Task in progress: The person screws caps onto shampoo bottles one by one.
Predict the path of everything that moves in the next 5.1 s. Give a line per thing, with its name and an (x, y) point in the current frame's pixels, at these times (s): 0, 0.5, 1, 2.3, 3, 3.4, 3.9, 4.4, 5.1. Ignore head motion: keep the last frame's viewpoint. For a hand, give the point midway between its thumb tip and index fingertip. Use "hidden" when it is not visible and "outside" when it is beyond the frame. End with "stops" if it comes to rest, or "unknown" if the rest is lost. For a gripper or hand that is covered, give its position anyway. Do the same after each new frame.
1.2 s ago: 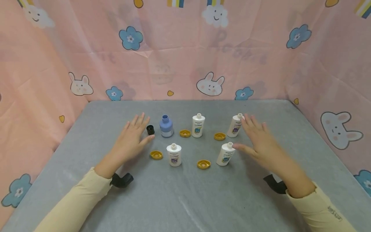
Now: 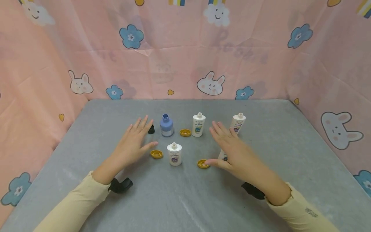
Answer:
white shampoo bottle with purple label: (175, 154) (175, 154) (175, 154) (175, 154) (175, 154) (175, 154) (176, 153) (185, 144) (191, 139)
gold oval bottle cap: (157, 155) (157, 155) (157, 155) (157, 155) (157, 155) (157, 154) (157, 153) (164, 142) (172, 135)
left hand: (161, 132) (164, 137) (166, 143) (166, 150) (165, 152) (165, 153) (165, 153) (172, 143) (180, 136)
right hand: (212, 144) (200, 151) (192, 154) (185, 153) (181, 152) (179, 152) (180, 150) (189, 140) (195, 135)

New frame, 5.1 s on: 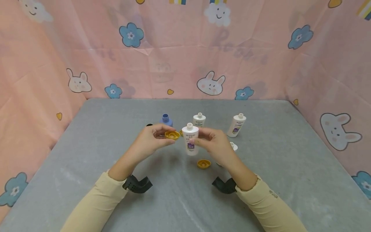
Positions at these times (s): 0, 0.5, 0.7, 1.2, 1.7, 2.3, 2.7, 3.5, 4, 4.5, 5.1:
white shampoo bottle with purple label: (191, 140) (191, 141) (191, 143) (189, 145) (188, 148) (188, 152) (188, 153) (188, 155) (189, 150) stops
gold oval bottle cap: (172, 135) (171, 133) (171, 133) (170, 130) (172, 131) (176, 135) (177, 138) (176, 143) (178, 138) stops
left hand: (181, 136) (178, 133) (177, 134) (176, 130) (178, 131) (180, 135) (182, 138) (182, 142) (181, 135) stops
right hand: (195, 135) (194, 136) (194, 138) (192, 139) (190, 142) (188, 146) (187, 147) (187, 149) (189, 144) stops

